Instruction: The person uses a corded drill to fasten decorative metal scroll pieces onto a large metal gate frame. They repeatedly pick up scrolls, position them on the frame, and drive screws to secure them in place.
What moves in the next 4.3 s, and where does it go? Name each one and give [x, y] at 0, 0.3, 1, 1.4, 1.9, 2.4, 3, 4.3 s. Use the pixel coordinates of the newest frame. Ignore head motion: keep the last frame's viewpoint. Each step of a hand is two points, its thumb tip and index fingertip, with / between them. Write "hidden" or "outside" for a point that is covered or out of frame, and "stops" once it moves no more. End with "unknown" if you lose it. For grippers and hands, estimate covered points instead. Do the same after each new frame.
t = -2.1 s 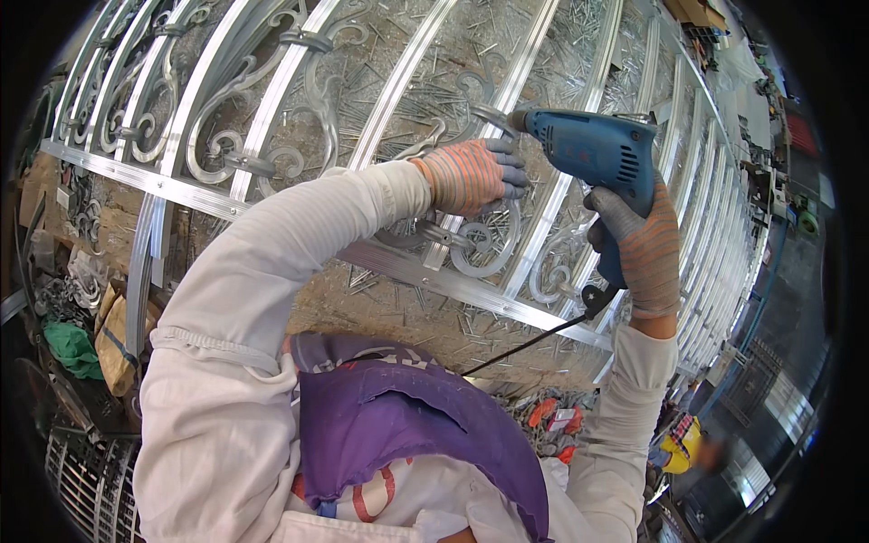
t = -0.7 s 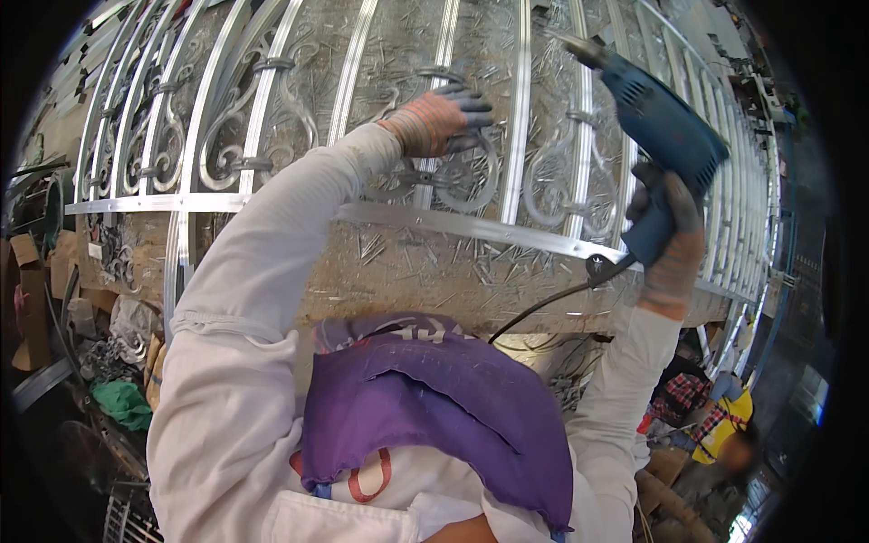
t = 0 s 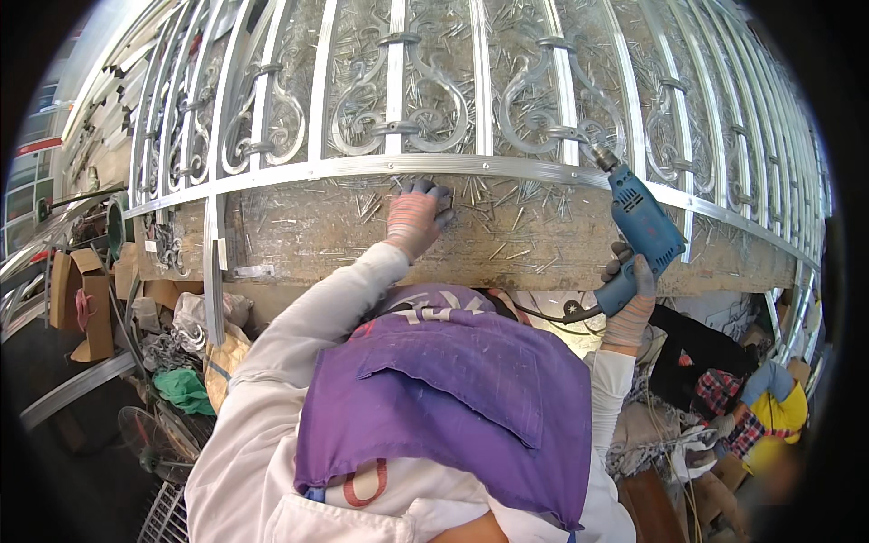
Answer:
blue corded drill: [644, 228] [632, 218] [630, 190] [635, 192] [630, 185] [626, 182] [622, 180] [637, 195]
left hand: [449, 216]/[443, 196] [449, 212]/[440, 202] [378, 137]/[370, 128] [394, 141]/[381, 121] [476, 221]/[481, 206] [468, 224]/[465, 212] [369, 43]/[370, 40] [556, 57]/[556, 39]
right hand: [639, 257]/[629, 246] [630, 251]/[620, 241] [629, 221]/[616, 213] [632, 219]/[620, 207] [629, 213]/[618, 200] [626, 213]/[615, 199] [625, 213]/[614, 198] [635, 228]/[630, 211]

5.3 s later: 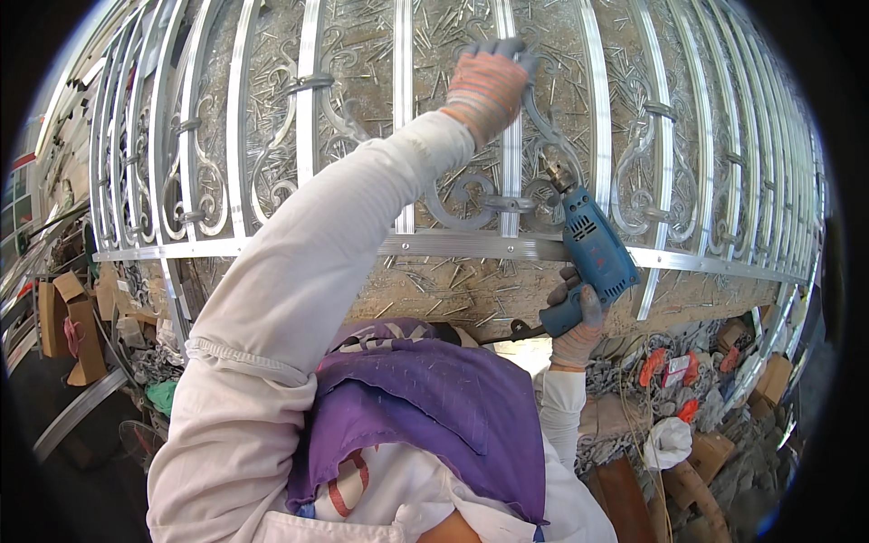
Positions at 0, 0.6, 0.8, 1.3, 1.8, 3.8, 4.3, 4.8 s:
blue corded drill: [596, 248] [588, 302] [586, 301] [568, 248] [566, 237] [570, 49] [581, 46] [745, 170]
left hand: [522, 88]/[534, 70] [553, 148]/[568, 122] [552, 147]/[570, 122] [553, 151]/[570, 126] [553, 148]/[570, 126] [544, 153]/[559, 135] [545, 150]/[558, 131] [515, 55]/[521, 44]
right hand: [587, 287]/[583, 263] [563, 345]/[582, 316] [557, 340]/[591, 314] [562, 299]/[602, 243] [579, 278]/[600, 218] [587, 80]/[597, 34] [600, 77]/[612, 48] [743, 208]/[739, 193]

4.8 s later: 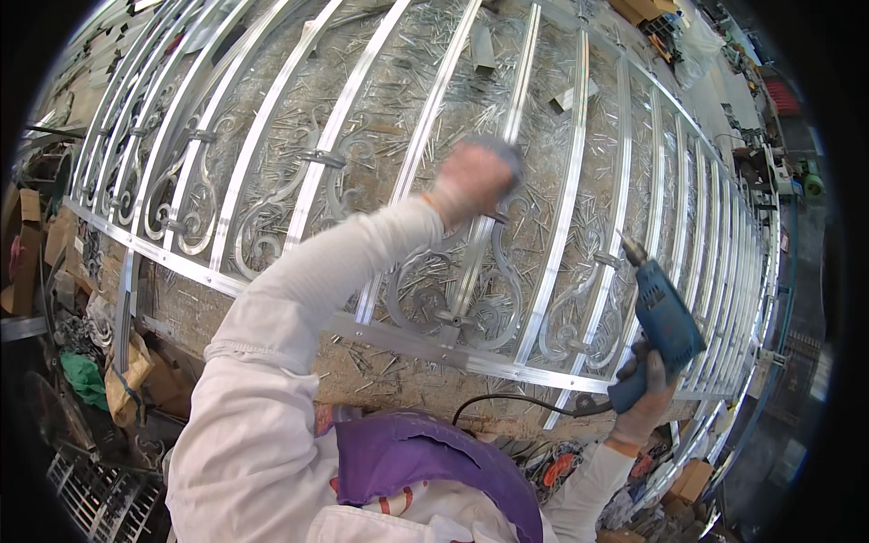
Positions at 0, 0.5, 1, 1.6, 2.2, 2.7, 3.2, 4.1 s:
blue corded drill: [665, 319] [635, 360] [615, 357] [605, 363] [599, 362] [596, 356] [596, 360] [601, 385]
left hand: [498, 188]/[506, 178] [438, 125]/[432, 124] [488, 183]/[489, 172] [468, 200]/[468, 193] [469, 136]/[476, 124] [431, 133]/[432, 129] [424, 145]/[417, 142] [429, 299]/[431, 292]
right hand: [654, 351]/[656, 336] [625, 388]/[622, 378] [607, 384]/[606, 374] [592, 389]/[593, 379] [591, 386]/[595, 376] [587, 381]/[590, 370] [589, 385]/[589, 376] [589, 414]/[589, 398]

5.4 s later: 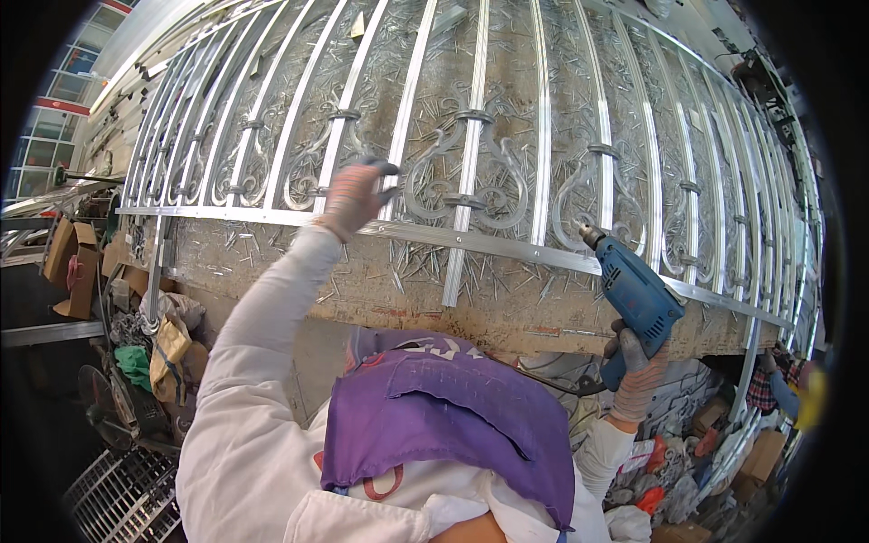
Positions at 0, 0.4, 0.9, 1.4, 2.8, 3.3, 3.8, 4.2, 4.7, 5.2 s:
blue corded drill: [638, 293] [609, 277] [591, 261] [538, 234] [505, 203] [508, 215] [559, 191] [543, 93] [518, 104] [512, 90]
left hand: [393, 194]/[396, 172] [462, 215]/[470, 203] [468, 225]/[474, 213] [507, 191]/[526, 171] [508, 194]/[527, 179] [503, 191]/[525, 173] [504, 192]/[526, 174] [506, 195]/[525, 176] stops
right hand: [625, 330]/[635, 312] [598, 318]/[617, 297] [580, 298]/[606, 278] [535, 266]/[563, 239] [509, 231]/[528, 184] [507, 242]/[527, 201] [558, 221]/[588, 191] [538, 114]/[563, 114] [515, 122]/[539, 107] [506, 106]/[533, 89]

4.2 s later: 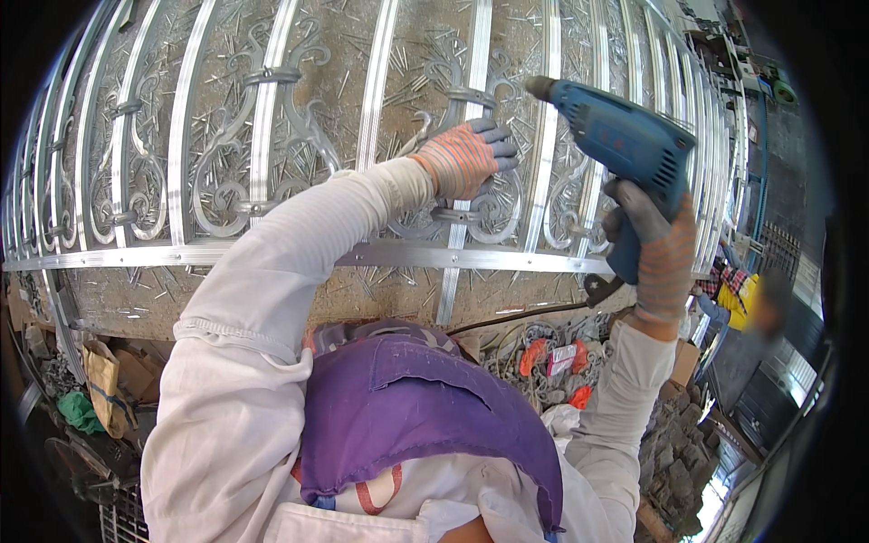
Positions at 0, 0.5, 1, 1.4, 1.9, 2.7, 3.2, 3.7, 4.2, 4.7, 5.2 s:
blue corded drill: [625, 144] [564, 114] [559, 92] [545, 90] [619, 121] [622, 280] [617, 269] [615, 265] [610, 255] [597, 239] [593, 237]
left hand: [488, 181]/[510, 159] [491, 183]/[513, 162] [484, 185]/[511, 165] [480, 182]/[510, 163] [474, 175]/[504, 156] [394, 249]/[383, 233] [368, 262]/[357, 258] [413, 205]/[406, 195] [403, 196]/[392, 191] [320, 273]/[303, 270] [342, 240]/[328, 236]
right hand: [623, 185]/[631, 172] [564, 147]/[584, 124] [557, 121]/[581, 96] [551, 123]/[569, 98] [614, 163]/[621, 145] [616, 311]/[610, 294] [614, 298]/[606, 277] [616, 293]/[606, 272] [613, 284]/[601, 265] [602, 268]/[588, 246] [601, 266]/[588, 247]

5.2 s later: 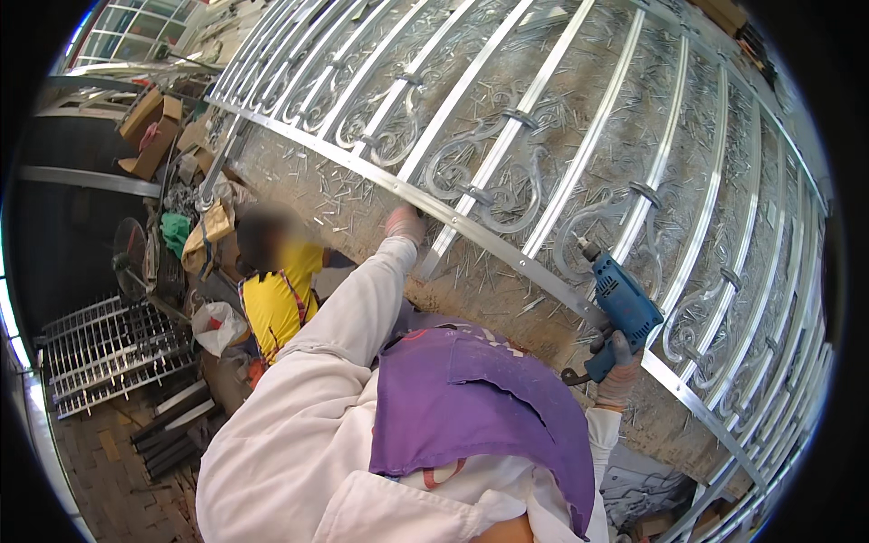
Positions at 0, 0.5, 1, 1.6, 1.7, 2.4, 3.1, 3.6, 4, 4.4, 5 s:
blue corded drill: [625, 301] [622, 302] [621, 305] [618, 309] [619, 308] [621, 304] [626, 308] [660, 363] [653, 354] stops
left hand: [423, 219]/[416, 213] [403, 236]/[400, 232] [458, 131]/[457, 127] [512, 112]/[508, 105] [514, 114]/[511, 107] [513, 121]/[515, 111] [508, 128]/[521, 114] [646, 212]/[657, 190] [651, 207]/[655, 198] [650, 210]/[651, 202] [648, 270]/[660, 263]
right hand: [619, 333]/[620, 319] [616, 331]/[617, 317] [614, 335]/[616, 318] [612, 338]/[615, 320] [612, 337]/[615, 320] [614, 334]/[617, 315] [623, 341]/[619, 323] [643, 390]/[664, 379] [637, 379]/[655, 371] [631, 385]/[659, 373] [633, 383]/[663, 374]

